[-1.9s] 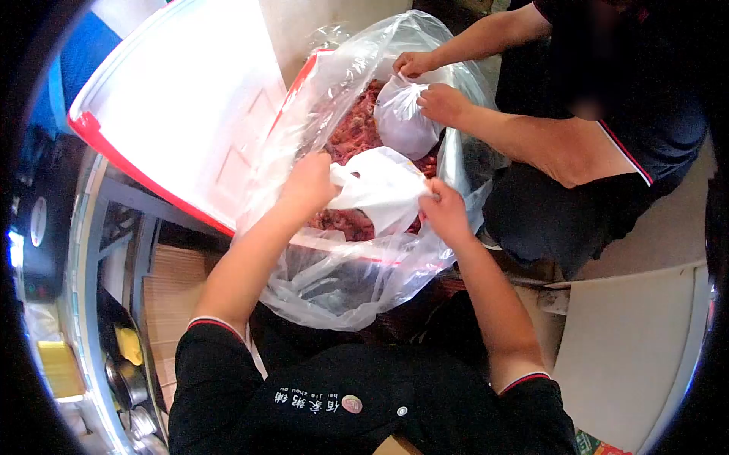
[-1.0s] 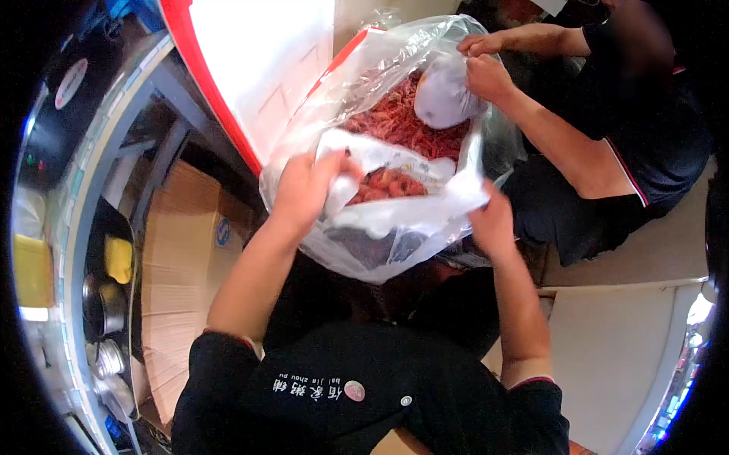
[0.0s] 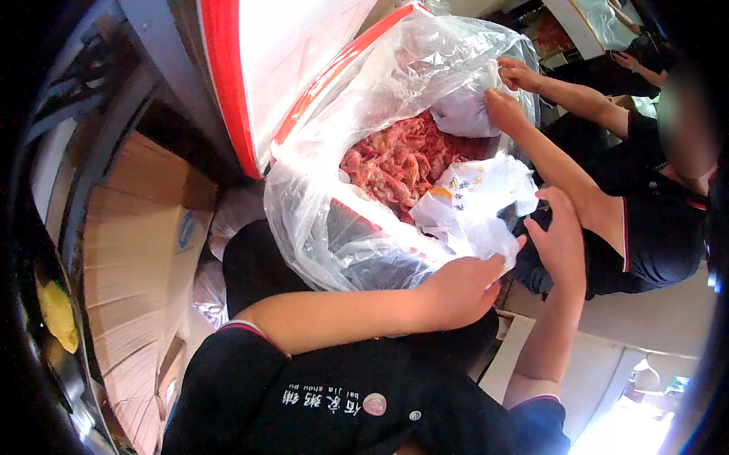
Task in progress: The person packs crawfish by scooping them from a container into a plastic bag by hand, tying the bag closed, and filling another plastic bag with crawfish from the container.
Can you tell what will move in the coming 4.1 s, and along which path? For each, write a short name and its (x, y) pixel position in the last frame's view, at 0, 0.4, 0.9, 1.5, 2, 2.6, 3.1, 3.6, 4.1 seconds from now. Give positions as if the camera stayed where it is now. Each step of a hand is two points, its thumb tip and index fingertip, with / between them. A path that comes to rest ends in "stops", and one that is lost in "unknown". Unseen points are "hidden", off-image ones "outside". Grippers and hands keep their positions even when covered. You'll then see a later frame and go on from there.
white plastic bag: (476, 205) (484, 208) (476, 215) (474, 225) (471, 219) (469, 217) (481, 205) (483, 209) (472, 215)
red crawfish: hidden hidden hidden hidden hidden hidden (371, 181) (380, 189) (397, 175)
left hand: (495, 287)/(503, 261) (465, 311)/(465, 291) (465, 250)/(456, 245) (465, 307)/(497, 269) (467, 281)/(464, 267) (464, 290)/(495, 245) (464, 281)/(485, 241) (461, 288)/(486, 249) (459, 284)/(467, 264)
right hand: (541, 212)/(545, 197) (376, 138)/(389, 130) (453, 120)/(441, 114) (423, 180)/(425, 141) (426, 168)/(428, 140) (460, 163)/(460, 141) (380, 188)/(372, 168) (398, 200)/(390, 182) (405, 187)/(400, 167)

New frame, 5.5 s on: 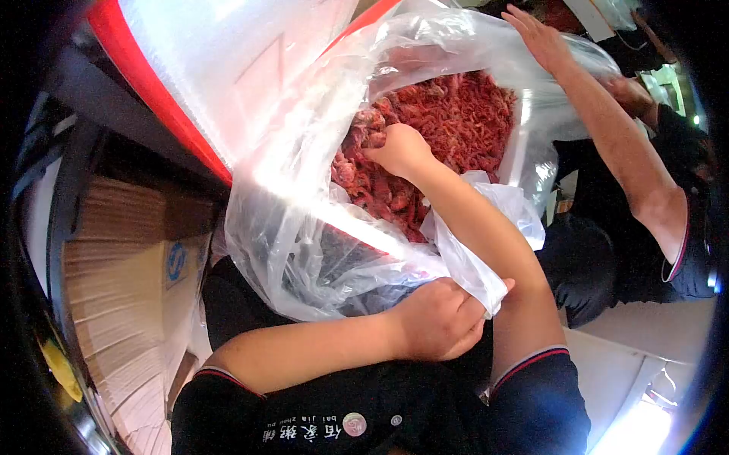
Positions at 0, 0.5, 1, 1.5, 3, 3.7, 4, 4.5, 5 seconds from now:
white plastic bag: (478, 227) (479, 225) (480, 240) (472, 232) (479, 234) (481, 243) (481, 238) (487, 227) (481, 233)
red crawfish: (371, 139) (530, 226) hidden hidden hidden hidden hidden hidden hidden
red crawfish: hidden hidden hidden hidden hidden hidden (423, 171) (488, 223) hidden
left hand: (471, 321)/(503, 280) (483, 296)/(489, 214) (486, 319)/(514, 261) (475, 320)/(487, 295) (478, 321)/(509, 284) (480, 319)/(511, 282) (478, 315)/(509, 273) (488, 317)/(501, 244) (480, 313)/(512, 263)
right hand: (370, 154)/(387, 147) (513, 242)/(512, 218) (448, 145)/(459, 114) (427, 144)/(408, 122) (438, 175)/(441, 135) (443, 172)/(438, 148) (436, 180)/(426, 160) (484, 241)/(482, 215) (416, 157)/(414, 134)

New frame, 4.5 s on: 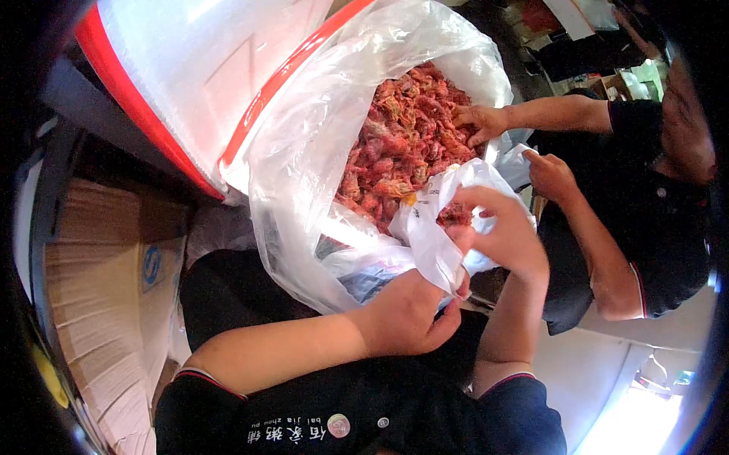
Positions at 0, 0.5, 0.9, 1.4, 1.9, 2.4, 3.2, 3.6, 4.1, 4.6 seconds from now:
white plastic bag: (450, 216) (446, 223) (452, 218) (449, 229) (446, 228) (442, 225) (437, 231) (435, 233) (435, 224) (438, 224)
red crawfish: hidden (384, 135) (502, 185) hidden hidden hidden hidden hidden hidden hidden
red crawfish: hidden hidden hidden hidden (379, 189) (474, 169) hidden hidden hidden hidden
left hand: (454, 306)/(464, 233) (448, 303)/(477, 252) (455, 300)/(472, 242) (452, 308)/(478, 251) (443, 313)/(473, 263) (451, 303)/(477, 248) (448, 310)/(478, 253) (445, 306)/(477, 251) (450, 297)/(475, 239) (451, 305)/(469, 247)
right hand: (450, 232)/(449, 206) (387, 150)/(385, 129) (534, 174)/(514, 163) (386, 169)/(379, 148) (397, 199)/(379, 175) (488, 165)/(473, 145) (378, 145)/(375, 122) (353, 137)/(349, 116) (396, 138)/(401, 130) (437, 148)/(442, 125)

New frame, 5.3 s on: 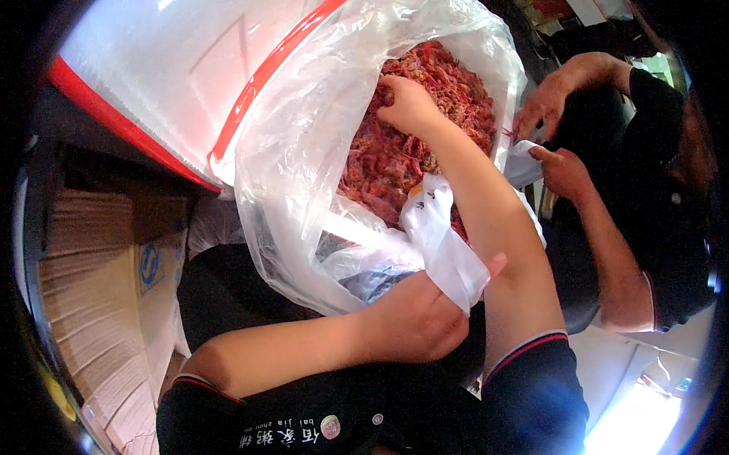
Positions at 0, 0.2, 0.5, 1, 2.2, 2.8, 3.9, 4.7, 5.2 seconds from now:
white plastic bag: (447, 233) (445, 235) (452, 228) (456, 217) (459, 220) (458, 229) (445, 224) (443, 232) (462, 213)
red crawfish: (384, 97) (378, 97) (417, 103) (506, 220) hidden hidden hidden hidden hidden
red crawfish: hidden hidden hidden hidden hidden hidden hidden (422, 151) (489, 215)
left hand: (457, 318)/(485, 266) (456, 312)/(494, 256) (463, 315)/(499, 261) (462, 292)/(469, 209) (459, 302)/(481, 235) (464, 328)/(503, 285) (472, 339)/(511, 293) (470, 340)/(503, 301) (471, 310)/(480, 285)
right hand: (379, 110)/(379, 85) (375, 112)/(377, 82) (408, 111)/(403, 91) (492, 246)/(488, 217) (518, 134)/(516, 114) (455, 127)/(453, 112) (439, 118)/(426, 104) (437, 166)/(430, 152) (487, 227)/(493, 193)

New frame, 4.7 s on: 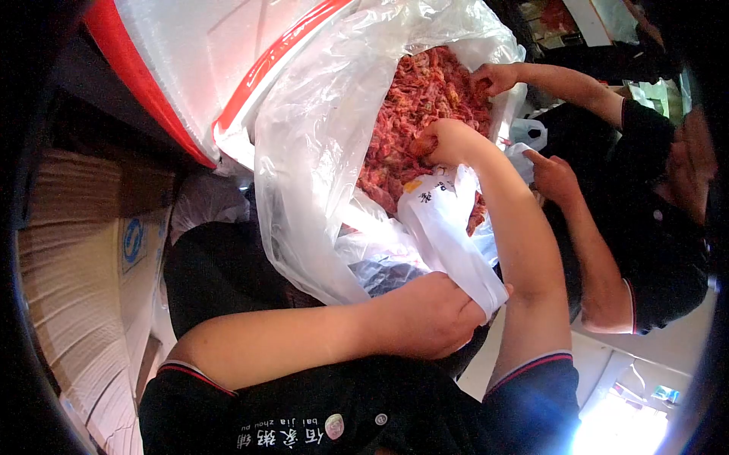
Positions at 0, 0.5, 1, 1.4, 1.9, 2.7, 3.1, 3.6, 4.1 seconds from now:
white plastic bag: (447, 222) (470, 204) (492, 227) (496, 225) (514, 231) (494, 233) (492, 233) (500, 238) (494, 247)
red crawfish: (423, 146) (488, 210) hidden hidden hidden hidden hidden hidden hidden
red crawfish: hidden hidden hidden (351, 80) (391, 35) hidden hidden hidden hidden
red crawfish: hidden hidden hidden hidden hidden hidden (367, 66) (493, 262) hidden
left hand: (469, 327)/(503, 290) (474, 296)/(485, 272) (347, 111)/(367, 84) (317, 98)/(346, 77) (390, 65)/(396, 31) (360, 102)/(378, 75) (361, 79)/(363, 76) (494, 274)/(493, 269) (422, 297)/(427, 287)
right hand: (437, 161)/(430, 147) (486, 221)/(493, 190) (438, 309)/(443, 269) (444, 303)/(452, 276) (475, 290)/(497, 260) (556, 238)/(558, 229) (554, 232)/(555, 225) (555, 231)/(557, 223) (567, 227)/(568, 220)

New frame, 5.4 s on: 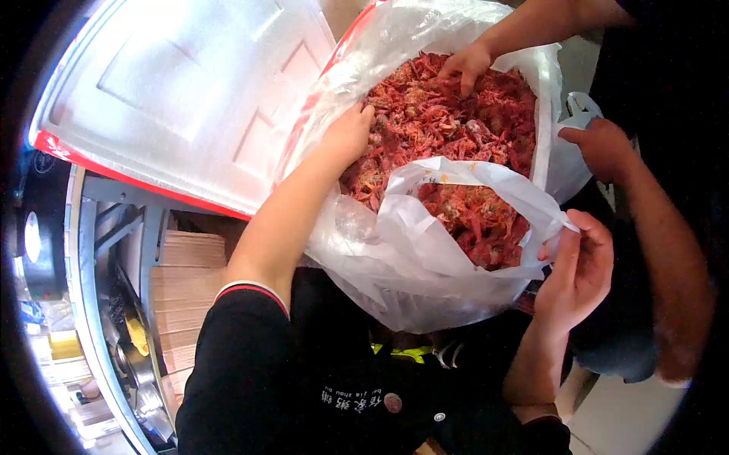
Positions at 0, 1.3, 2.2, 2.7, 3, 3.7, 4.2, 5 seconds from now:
white plastic bag: (467, 227) (467, 230) (469, 238) (467, 243) (472, 248) (471, 230) (473, 228) (486, 251)
large dark red crawfish: hidden (373, 129) (379, 125) (385, 141) (455, 176) hidden hidden hidden
red crawfish: hidden hidden hidden hidden hidden hidden (387, 118) (483, 268)
left hand: (368, 126)/(367, 114) (360, 148)/(363, 139) (341, 92)/(368, 100) (348, 110)/(386, 112) (424, 155)/(434, 155) (404, 144)/(423, 123) (394, 129)/(373, 124) (501, 213)/(490, 187)
right hand: (570, 228)/(571, 212) (585, 216)/(588, 205) (580, 221)/(583, 206) (579, 224)/(581, 210) (580, 221)/(584, 209) (590, 231)/(592, 226) (582, 231)/(587, 221) (579, 236)/(584, 227)

